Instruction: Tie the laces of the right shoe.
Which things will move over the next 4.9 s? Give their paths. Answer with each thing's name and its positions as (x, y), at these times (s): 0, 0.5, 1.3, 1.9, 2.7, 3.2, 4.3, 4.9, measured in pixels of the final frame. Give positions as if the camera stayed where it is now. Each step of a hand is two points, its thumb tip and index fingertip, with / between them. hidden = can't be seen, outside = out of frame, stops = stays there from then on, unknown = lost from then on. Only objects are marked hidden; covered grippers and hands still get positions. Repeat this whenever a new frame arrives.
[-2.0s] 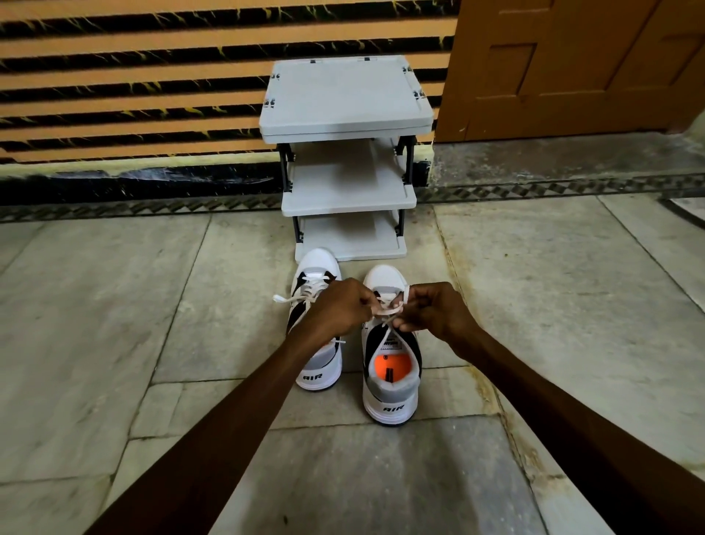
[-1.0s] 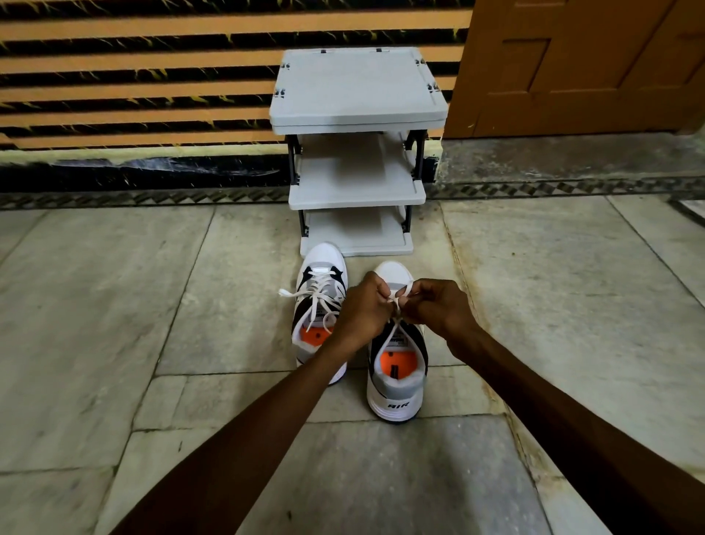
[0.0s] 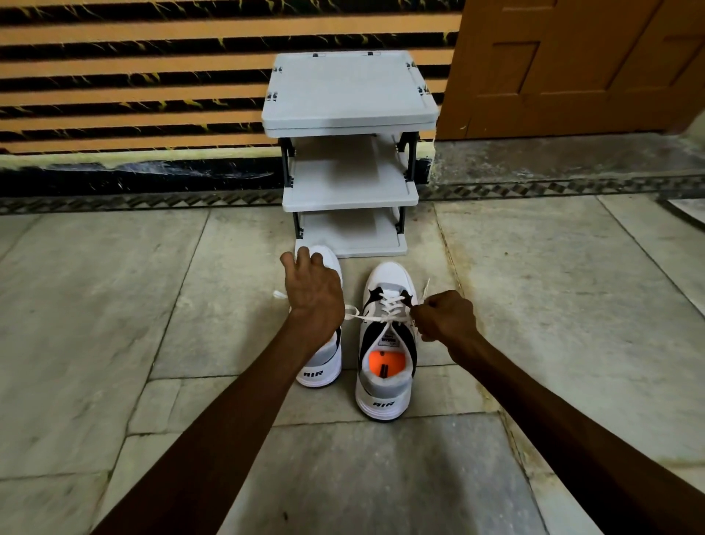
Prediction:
left hand: (328, 291)/(325, 273) (384, 313)/(387, 311) (379, 318)/(369, 325) (388, 282)/(394, 279) (402, 310)/(404, 279) (393, 310)/(402, 277) (389, 310)/(385, 289) (381, 307)/(399, 305)
right hand: (416, 311)/(420, 324) (399, 319)/(401, 307) (408, 326)/(419, 320) (411, 291)/(400, 294) (408, 304)/(397, 298) (399, 301)/(405, 280) (396, 312)/(394, 286) (402, 323)/(387, 292)

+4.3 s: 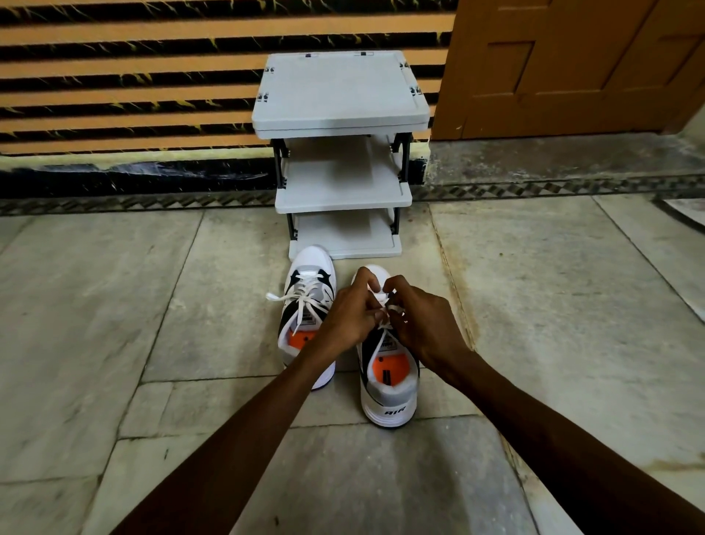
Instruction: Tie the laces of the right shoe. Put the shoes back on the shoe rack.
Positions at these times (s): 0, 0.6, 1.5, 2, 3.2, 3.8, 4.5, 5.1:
white and black sneaker (right foot): (387, 352) (384, 351) (386, 350) (384, 352) (385, 351) (386, 349) (370, 331) (359, 313)
left hand: (381, 312)/(377, 291) (373, 309)/(391, 307) (361, 301)/(362, 301) (371, 293)/(367, 299) (381, 308)/(376, 295) (376, 305)/(379, 290) (353, 315)/(340, 284) (314, 352)/(318, 334)
right hand: (387, 314)/(385, 288) (394, 325)/(378, 294) (418, 320)/(418, 321) (404, 300)/(396, 302) (405, 311)/(409, 330) (409, 318)/(411, 337) (389, 376)/(366, 345) (362, 365)/(357, 329)

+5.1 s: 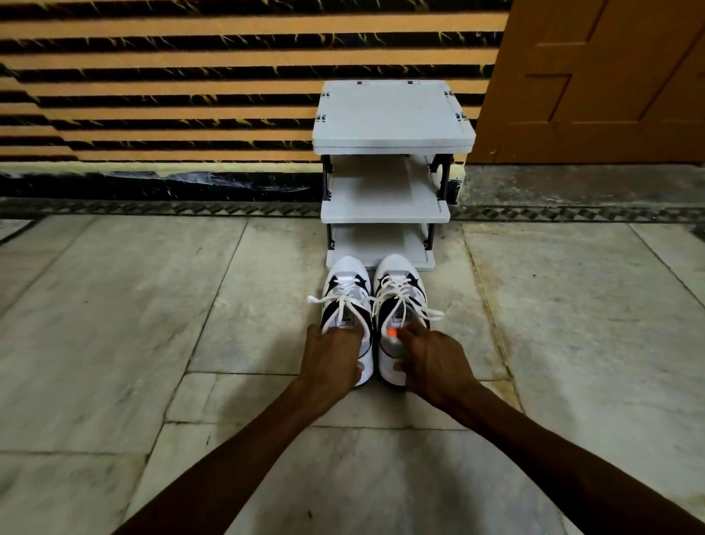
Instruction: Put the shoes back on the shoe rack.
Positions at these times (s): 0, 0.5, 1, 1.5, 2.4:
white and black sneaker (right foot): (399, 320) (434, 277) (491, 151) (441, 83) (416, 80)
white and black sneaker (left foot): (347, 320) (354, 266) (357, 140) (353, 102) (362, 81)
left hand: (355, 353)/(359, 336) (378, 261)/(375, 218) (387, 111)/(390, 45) (369, 73)/(377, 49) (365, 108)/(366, 36)
right hand: (400, 369)/(396, 335) (402, 266)/(437, 249) (441, 128)/(491, 104) (412, 67)/(440, 49) (403, 116)/(427, 49)

